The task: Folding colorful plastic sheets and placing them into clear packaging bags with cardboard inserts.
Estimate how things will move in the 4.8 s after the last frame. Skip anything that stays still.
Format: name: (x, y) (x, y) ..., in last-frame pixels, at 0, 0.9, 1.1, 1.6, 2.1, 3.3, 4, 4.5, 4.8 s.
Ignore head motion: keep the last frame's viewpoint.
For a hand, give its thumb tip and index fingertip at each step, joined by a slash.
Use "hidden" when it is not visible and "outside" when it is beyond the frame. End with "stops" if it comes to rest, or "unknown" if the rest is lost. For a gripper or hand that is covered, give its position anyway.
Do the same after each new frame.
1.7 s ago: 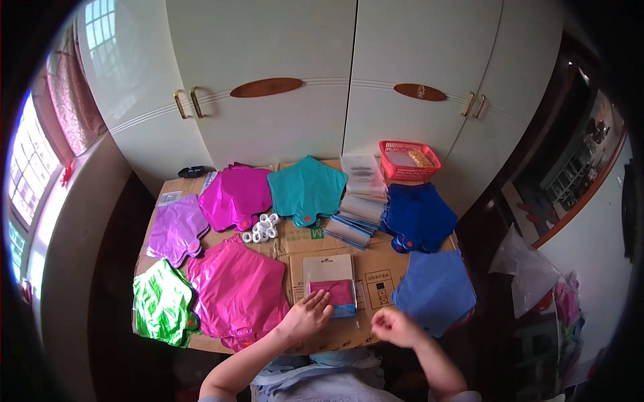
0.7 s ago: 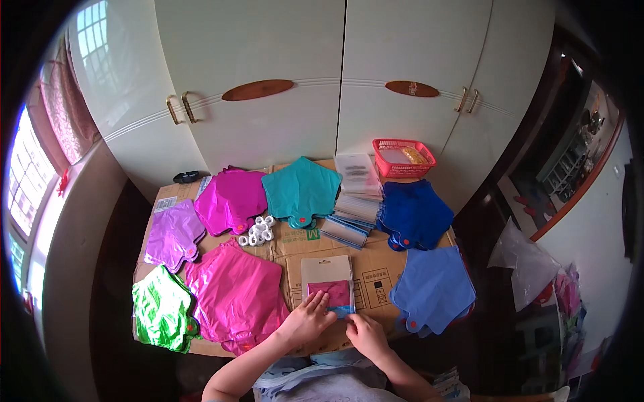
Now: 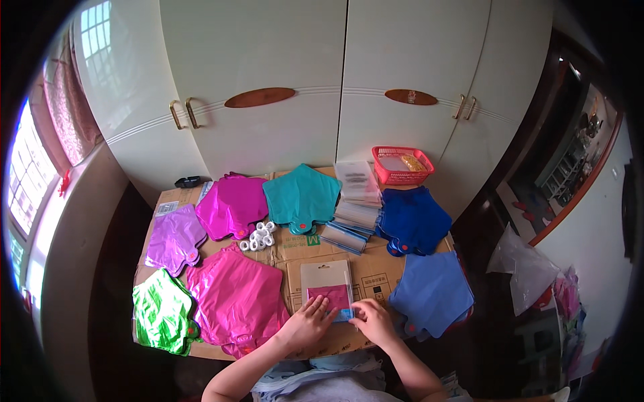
left hand: (324, 324)/(335, 307) (309, 300)/(303, 289) (308, 298)/(309, 300) (313, 305)/(313, 307) (304, 302)/(307, 300) (303, 299)/(299, 285) (329, 337)/(335, 326) (334, 331)/(338, 316) (337, 338)/(341, 327)
right hand: (351, 320)/(354, 303) (350, 298)/(346, 293) (350, 297)/(347, 291) (354, 288)/(358, 273) (348, 302)/(339, 290) (332, 307)/(334, 286) (352, 318)/(348, 307) (353, 320)/(350, 308) (358, 320)/(351, 308)

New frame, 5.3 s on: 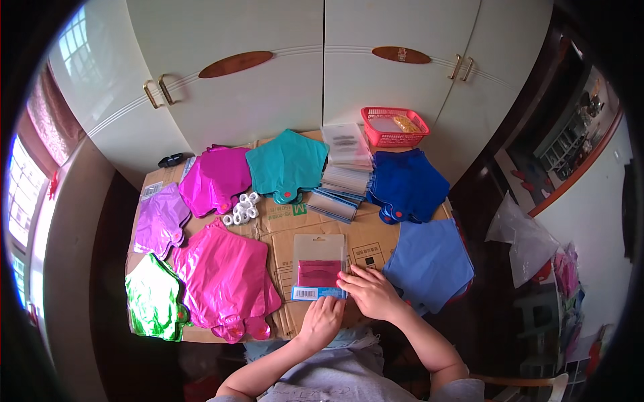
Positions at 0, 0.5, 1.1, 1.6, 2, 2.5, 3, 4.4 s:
left hand: (342, 313)/(341, 307) (341, 312)/(342, 305) (258, 302)/(260, 303) (279, 323)/(287, 312) (291, 310)/(290, 307) (296, 297)/(286, 294) (301, 290)/(293, 287) (191, 339)/(194, 338)
right hand: (352, 292)/(342, 282) (354, 292)/(341, 281) (346, 312)/(340, 283) (340, 313)/(337, 285) (338, 309)/(342, 296) (337, 297)/(344, 283) (335, 293)/(340, 270) (467, 270)/(459, 266)

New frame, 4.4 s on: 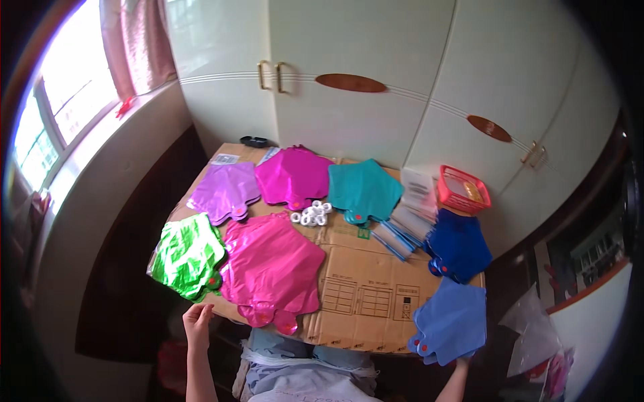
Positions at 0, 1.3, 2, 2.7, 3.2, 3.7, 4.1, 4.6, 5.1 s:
pink star-shaped foil sheet: (272, 265) (267, 262) (264, 260) (279, 256) (390, 261) (366, 287) (369, 293) stops
left hand: (209, 306)/(213, 307) (225, 355)/(227, 359) (243, 302)/(245, 295) (260, 299)/(262, 260) (258, 300)/(265, 261) (319, 309)/(332, 292) (334, 298)/(344, 283) (382, 243)/(382, 242) (408, 295)/(416, 290)
right hand: (475, 342)/(469, 336) (251, 296)/(255, 292) (249, 295)/(263, 293) (296, 270)/(293, 264) (380, 305)/(382, 293) (328, 325)/(333, 315) (409, 326)/(424, 311) (417, 325)/(420, 323) (424, 323)/(431, 324)

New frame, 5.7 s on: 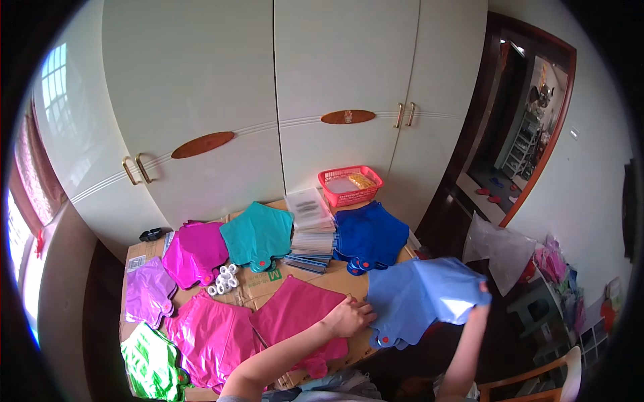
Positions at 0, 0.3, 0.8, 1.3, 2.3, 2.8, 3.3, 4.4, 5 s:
bunch of star-shaped foil sheets with light blue on top: (450, 287) (478, 231) (376, 223) (375, 234) (375, 229) (451, 180) (269, 213) (263, 226) (312, 173)
left hand: (365, 326)/(373, 316) (364, 326)/(371, 314) (329, 293)/(336, 280) (338, 265)/(335, 259) (345, 260)/(344, 257) (347, 260)/(347, 256) (230, 262)/(224, 254) (245, 263)/(247, 256) (252, 265)/(255, 255)
right hand: (484, 279)/(473, 275) (457, 217)/(458, 213) (354, 243)/(352, 241) (345, 255)/(348, 256) (370, 232)/(369, 233) (438, 173)/(439, 169) (253, 238)/(255, 240) (250, 246)/(257, 249) (330, 147)/(331, 151)

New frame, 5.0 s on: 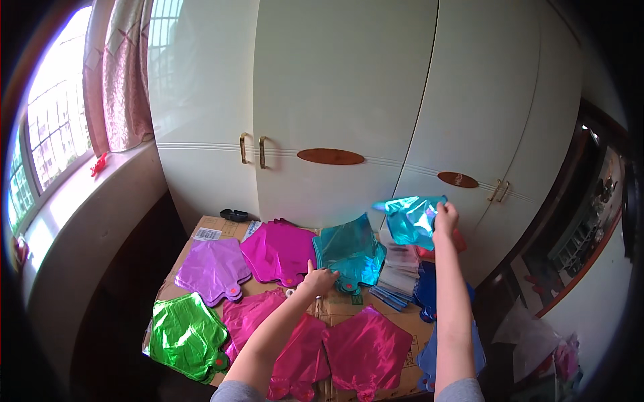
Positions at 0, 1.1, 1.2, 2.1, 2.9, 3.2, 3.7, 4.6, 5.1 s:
bunch of star-shaped foil sheets with light blue on top: (413, 219) (277, 247) (279, 247) (282, 243) (278, 181) (219, 242) (216, 265) (216, 263) (211, 256)
left hand: (330, 283)/(335, 275) (253, 285)/(252, 281) (254, 285)/(254, 280) (270, 275)/(260, 263) (236, 271)/(225, 256) (201, 292)/(190, 280) (196, 291)/(186, 281) (202, 293)/(197, 286) (195, 290)/(184, 280)
right hand: (438, 203)/(438, 206) (267, 280)/(271, 278) (268, 279)/(271, 277) (274, 264)/(277, 263) (276, 206)/(269, 206) (217, 274)/(220, 275) (217, 300)/(217, 296) (214, 288)/(217, 287) (236, 245)/(236, 245)

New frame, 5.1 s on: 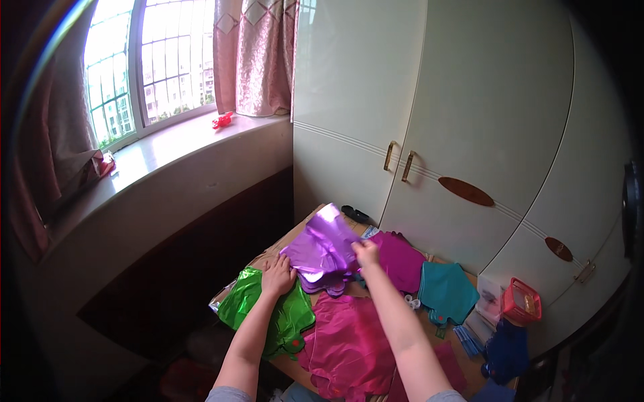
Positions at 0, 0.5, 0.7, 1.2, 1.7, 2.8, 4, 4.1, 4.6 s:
bunch of star-shaped foil sheets with light blue on top: (324, 244) (375, 179) (304, 265) (265, 303) (273, 302) (453, 275) (412, 385) (413, 386) (419, 385)
left hand: (295, 269)/(287, 256) (286, 258)/(280, 245) (270, 285)/(264, 269) (250, 297)/(245, 279) (249, 342)/(251, 339) (286, 344)/(275, 317) outside/(378, 395) outside/(378, 394) (385, 397)/(388, 385)
right hand: (352, 243)/(352, 242) (373, 218)/(367, 213) (303, 301)/(304, 301) (269, 350)/(269, 345) (273, 334)/(272, 331) (441, 311)/(442, 307) (464, 397)/(450, 383) (465, 394)/(452, 382) (467, 384)/(462, 377)

